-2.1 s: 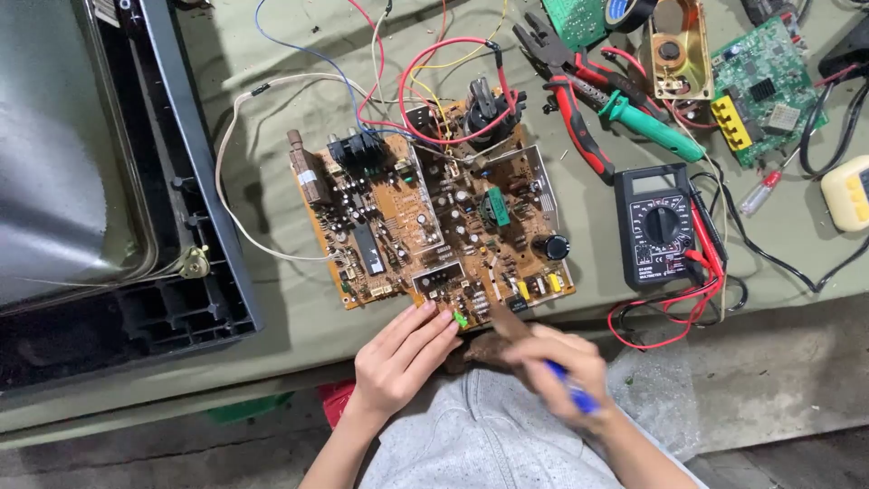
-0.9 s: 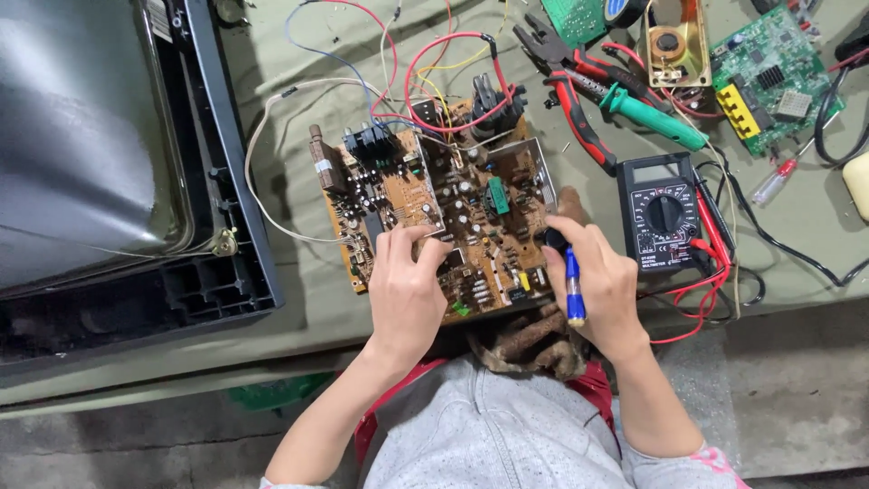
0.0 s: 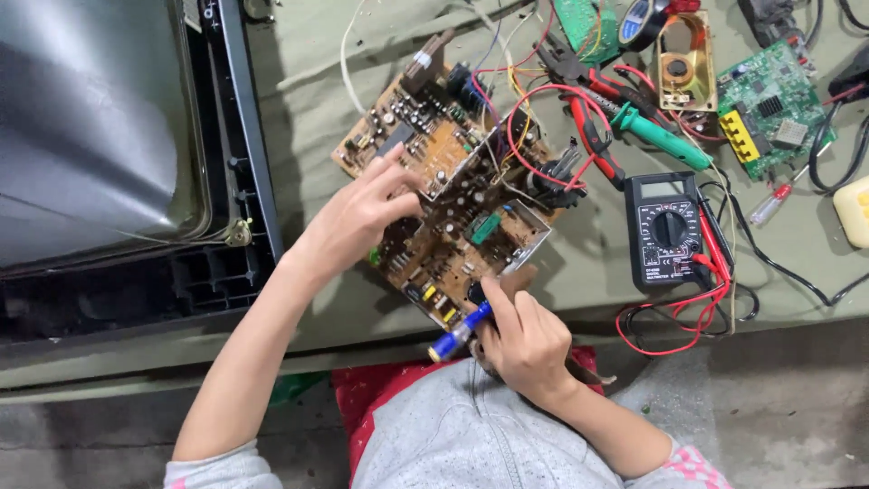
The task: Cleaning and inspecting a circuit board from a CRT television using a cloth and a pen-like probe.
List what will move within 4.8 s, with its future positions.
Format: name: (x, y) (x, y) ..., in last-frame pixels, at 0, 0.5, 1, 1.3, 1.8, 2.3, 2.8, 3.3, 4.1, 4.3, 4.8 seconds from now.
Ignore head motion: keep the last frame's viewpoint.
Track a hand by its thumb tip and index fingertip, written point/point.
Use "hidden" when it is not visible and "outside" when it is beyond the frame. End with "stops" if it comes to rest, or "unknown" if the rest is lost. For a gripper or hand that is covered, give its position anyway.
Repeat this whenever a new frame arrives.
brown TV circuit board: (455, 190) (436, 182) (436, 181) (436, 178) (433, 180) (433, 181) (430, 181) (421, 183) (416, 186) (418, 186) (416, 179)
blue pen-like probe: (464, 329) (560, 369) (517, 348) (516, 349) (521, 353) (535, 351) (522, 349) (505, 350) (477, 364) (462, 357) (536, 315)
dirty brown cloth: (486, 357) (504, 347) (479, 332) (476, 329) (475, 329) (480, 331) (478, 332) (469, 330) (458, 325) (452, 309) (480, 328)
left hand: (374, 195)/(407, 214) (411, 299)/(408, 283) (407, 291)/(410, 278) (408, 287)/(409, 274) (405, 287)/(407, 274) (406, 286)/(406, 274) (406, 287)/(403, 273) (398, 289)/(392, 278) stops
right hand: (480, 311)/(487, 279) (535, 361)/(531, 330) (493, 314)/(476, 318) (495, 317)/(482, 322) (492, 327)/(483, 332) (500, 323)/(495, 332) (493, 321)/(481, 324) (484, 315)/(468, 316) (459, 326)/(451, 323) (447, 318)/(442, 318) (502, 308)/(497, 292)

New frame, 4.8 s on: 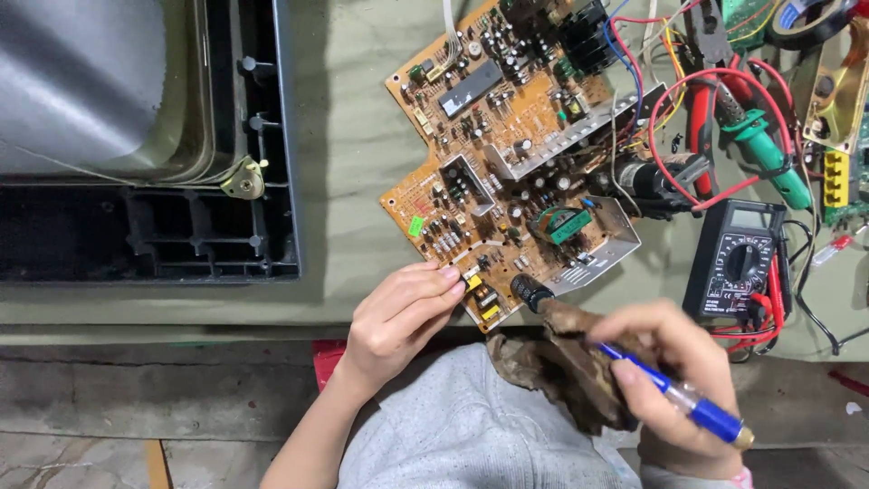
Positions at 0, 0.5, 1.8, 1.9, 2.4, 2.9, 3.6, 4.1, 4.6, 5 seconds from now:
brown TV circuit board: (524, 166) (508, 167) (473, 158) (471, 160) (466, 162) (467, 161) (472, 162) (477, 161) (486, 164) (489, 165)
blue pen-like probe: (665, 388) (607, 319) (562, 299) (564, 297) (575, 285) (569, 292) (585, 286) (580, 295) (586, 321) (587, 317)
dirty brown cloth: (563, 369) (533, 353) (492, 327) (495, 330) (501, 334) (495, 331) (509, 326) (508, 325) (517, 335) (515, 339)
left hand: (460, 305)/(460, 288) (443, 310)/(450, 292) (430, 303)/(431, 291) (427, 306)/(428, 292) (422, 306)/(426, 292) (428, 307)/(426, 292) (431, 309)/(429, 292) (434, 308)/(435, 291) (439, 311)/(440, 296) (441, 313)/(443, 298)
right hand: (617, 367)/(599, 337) (536, 303)/(538, 314) (511, 256)/(505, 274) (513, 254)/(505, 272) (519, 249)/(511, 271) (519, 249)/(507, 271) (541, 238)/(528, 253) (532, 250)/(523, 268) (533, 305)/(535, 287) (547, 306)/(522, 301)

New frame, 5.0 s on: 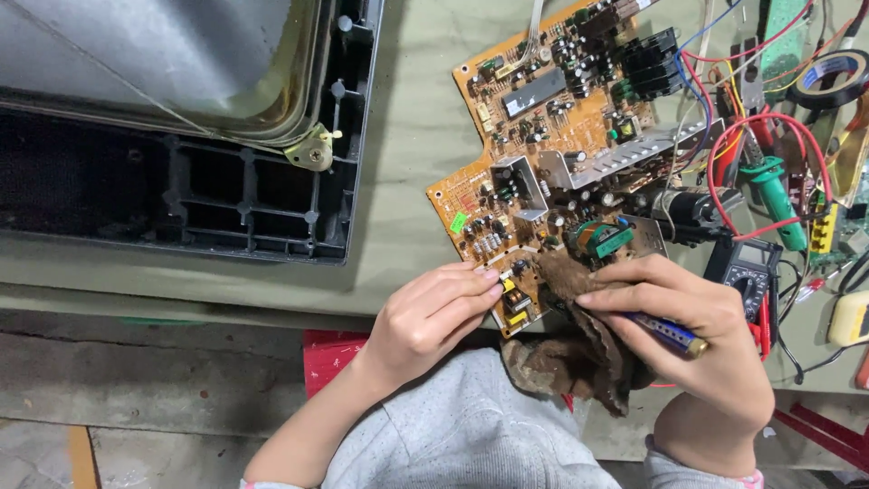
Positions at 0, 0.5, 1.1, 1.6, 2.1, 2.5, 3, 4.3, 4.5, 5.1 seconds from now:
blue pen-like probe: (654, 327) (652, 321) (647, 304) (649, 306) (672, 324) (688, 310) (787, 377) outside outside outside
dirty brown cloth: (573, 344) (569, 339) (568, 338) (565, 337) (575, 343) (595, 346) (654, 395) (568, 458) (567, 471) outside
left hand: (494, 312)/(498, 296) (493, 307)/(497, 291) (488, 310)/(493, 292) (489, 310)/(494, 293) (491, 310)/(497, 293) (498, 307)/(501, 290) (512, 311)/(520, 302) (552, 421)/(551, 412) (547, 434)/(535, 443) (379, 412)/(363, 436)
right hand: (609, 314)/(584, 307) (607, 314)/(581, 312) (597, 295)/(576, 295) (593, 294)/(578, 296) (612, 306)/(602, 301) (630, 273)/(611, 293) (791, 353)/(708, 351) outside outside (670, 485)/(657, 471)

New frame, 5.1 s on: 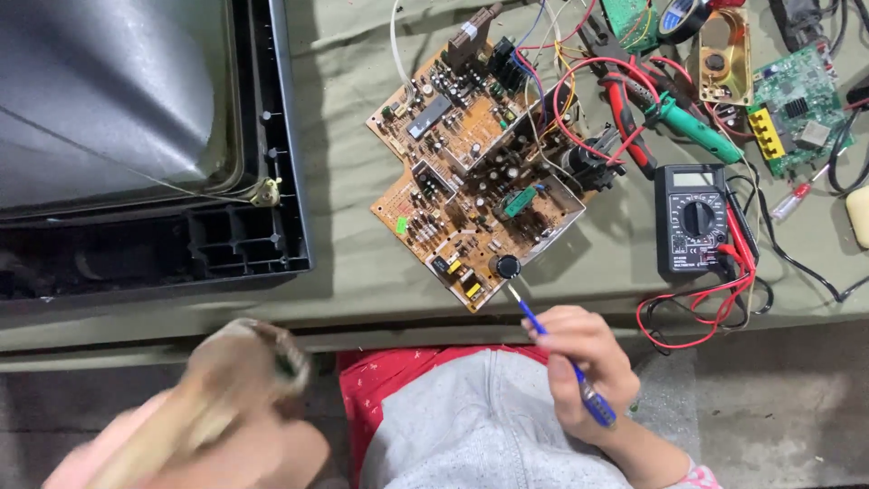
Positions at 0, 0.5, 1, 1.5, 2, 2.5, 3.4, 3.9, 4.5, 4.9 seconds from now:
blue pen-like probe: (568, 363) (643, 266) (587, 222) (556, 214) (552, 217) (551, 221) (554, 229) (552, 233) (556, 230) (589, 221)
dirty brown cloth: (224, 387) (341, 277) (354, 252) (342, 250) (334, 258) (331, 261) (328, 258) (321, 259) (324, 261) (329, 239)
left hand: (267, 307)/(256, 320) (494, 233)/(495, 223) (488, 210)/(496, 210) (480, 220)/(491, 210) (484, 232)/(490, 209) (483, 232)/(489, 210) (471, 221)/(452, 198) (469, 194)/(469, 202) (486, 216)/(480, 209) (473, 200)/(466, 189)
right hand: (550, 358)/(538, 350) (613, 262)/(618, 246) (554, 218)/(554, 216) (528, 206)/(528, 211) (524, 209)/(522, 213) (523, 215)/(525, 212) (527, 221)/(531, 224) (520, 222)/(524, 227) (524, 222)/(527, 227) (558, 216)/(549, 218)

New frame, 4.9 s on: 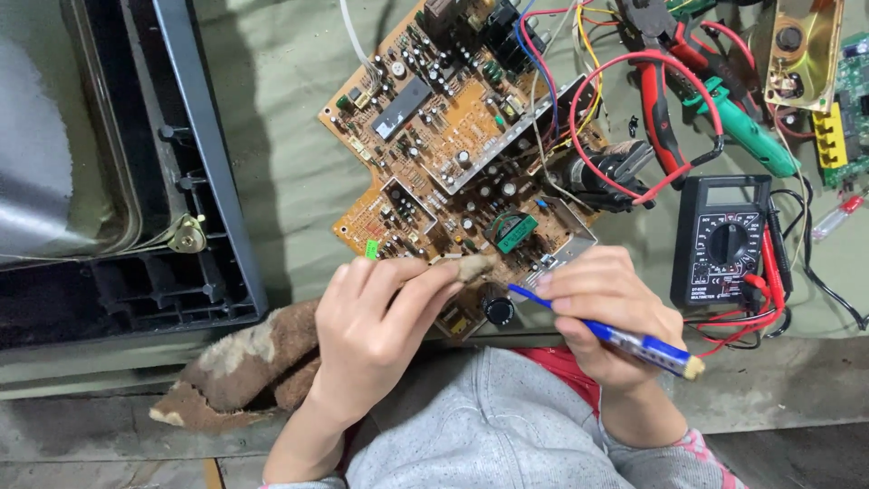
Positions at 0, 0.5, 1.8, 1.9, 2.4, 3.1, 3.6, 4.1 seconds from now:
blue pen-like probe: (604, 331) (556, 314) (563, 331) (580, 331) (576, 350) (560, 341) (512, 314) (519, 313)
dirty brown cloth: (258, 360) (235, 366) (210, 366) (209, 368) (214, 386) (246, 367) stops
left hand: (453, 278)/(445, 264) (334, 296)/(336, 286) (410, 350)/(396, 310) (413, 377)/(393, 300) (352, 314)/(353, 302) (439, 295)/(452, 288) (430, 304)/(452, 277) (419, 299)/(429, 292)
right hand: (564, 323)/(552, 310) (511, 301)/(515, 294) (539, 330)/(530, 307) (554, 327)/(549, 305) (550, 344)/(539, 323) (520, 325)/(515, 324) (476, 302)/(482, 301) (482, 301)/(485, 304)

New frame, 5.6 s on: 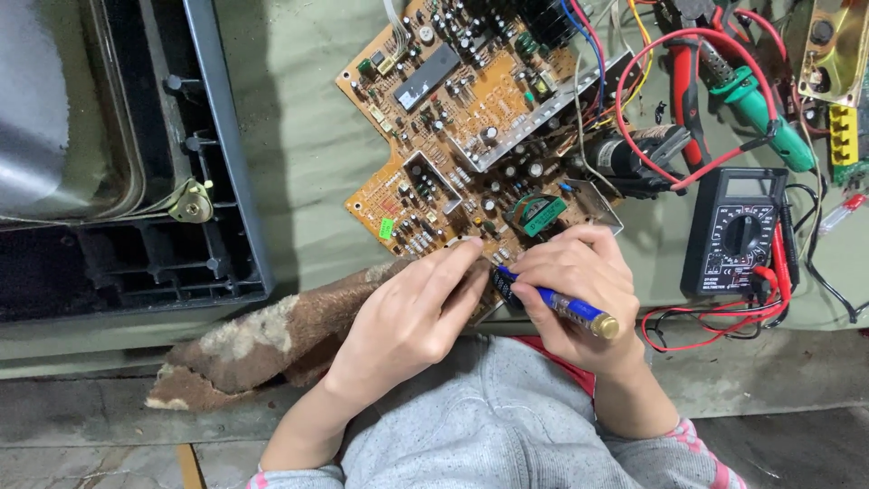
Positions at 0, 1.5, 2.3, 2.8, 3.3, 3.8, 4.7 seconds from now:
blue pen-like probe: (554, 299) (571, 293) (578, 292) (659, 301) (581, 327) (581, 369) outside
dirty brown cloth: (272, 342) (282, 344) (282, 343) (277, 355) (255, 343) (263, 344) outside
left hand: (473, 285)/(481, 267) (467, 282)/(480, 271) (469, 279)/(478, 271) (419, 283)/(439, 269) (336, 289)/(319, 253) (402, 297)/(398, 282) outside
right hand: (517, 281)/(517, 284) (529, 285)/(531, 280) (538, 290)/(535, 283) (622, 295)/(602, 285) (521, 316)/(535, 307) (556, 353)/(561, 344) outside

